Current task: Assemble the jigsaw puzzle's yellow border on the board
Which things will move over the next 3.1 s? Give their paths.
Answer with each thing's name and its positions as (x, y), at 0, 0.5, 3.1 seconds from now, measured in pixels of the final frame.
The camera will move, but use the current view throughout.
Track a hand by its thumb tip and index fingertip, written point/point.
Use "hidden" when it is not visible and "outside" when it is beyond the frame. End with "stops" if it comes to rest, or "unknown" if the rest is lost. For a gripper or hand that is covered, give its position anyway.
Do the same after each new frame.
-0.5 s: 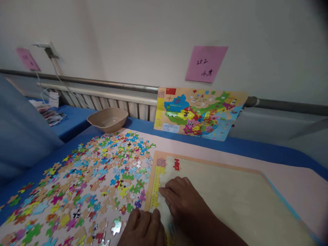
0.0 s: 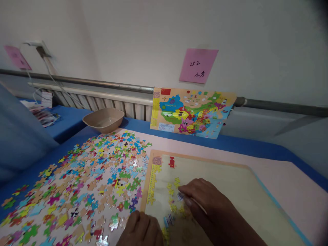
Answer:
right hand: (186, 195)/(177, 197) (200, 204)/(194, 209) (212, 228)/(204, 221)

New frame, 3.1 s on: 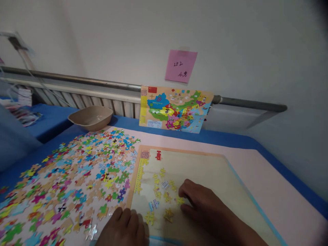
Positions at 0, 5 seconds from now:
right hand: (189, 206)/(183, 201) (167, 171)/(166, 172)

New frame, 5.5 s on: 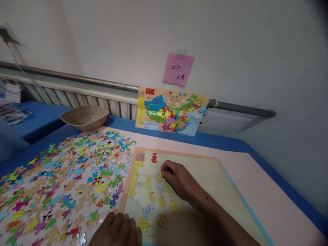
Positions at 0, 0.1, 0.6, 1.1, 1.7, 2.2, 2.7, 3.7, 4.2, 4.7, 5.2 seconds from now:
yellow jigsaw piece: (160, 176) (160, 176) (160, 176) (160, 176) (161, 176) (156, 178) (146, 189) (145, 201) (145, 199) (146, 197) (161, 178)
right hand: (165, 173)/(164, 175) (165, 173)/(164, 176) (165, 172)/(163, 175) (164, 172)/(163, 175) (164, 172)/(159, 172) (159, 176)/(159, 176) (146, 188)/(150, 187) (144, 197)/(146, 197) (148, 199)/(146, 196) (148, 197)/(146, 194) (164, 173)/(164, 174)

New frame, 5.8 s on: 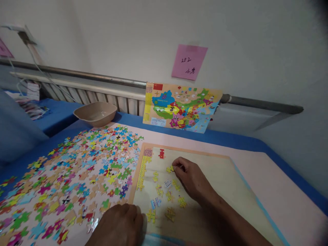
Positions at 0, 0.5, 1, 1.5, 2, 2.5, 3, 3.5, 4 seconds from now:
yellow jigsaw piece: (159, 191) (159, 191) (159, 191) (160, 191) (155, 191) (142, 197) (142, 198) (139, 195) (139, 195)
left hand: (134, 225)/(136, 226) (135, 224)/(135, 227) (135, 224)/(136, 226) (136, 223)/(136, 227) (138, 223)/(136, 226) (139, 220)/(137, 221) (145, 218)/(145, 213) (142, 217)/(143, 209) (141, 214)/(140, 207)
right hand: (176, 166)/(174, 170) (166, 196)/(162, 189) (166, 195)/(163, 189) (166, 188)/(166, 189) (159, 193)/(160, 191) (148, 196)/(146, 197) (151, 200)/(148, 201) (150, 198)/(148, 199) (149, 196)/(141, 190)

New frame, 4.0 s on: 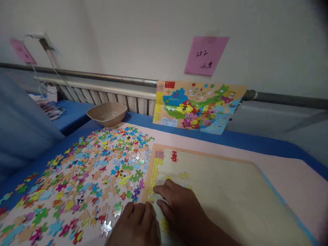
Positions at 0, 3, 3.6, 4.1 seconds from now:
right hand: (162, 203)/(153, 195) (156, 198)/(156, 200) (157, 193)/(158, 199) (157, 193)/(157, 199)

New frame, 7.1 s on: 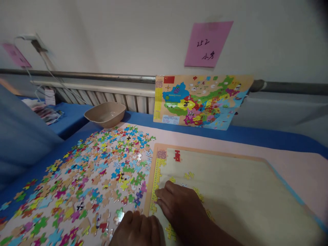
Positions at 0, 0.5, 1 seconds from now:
right hand: (162, 197)/(163, 203) (162, 196)/(162, 203) (168, 190)/(165, 197)

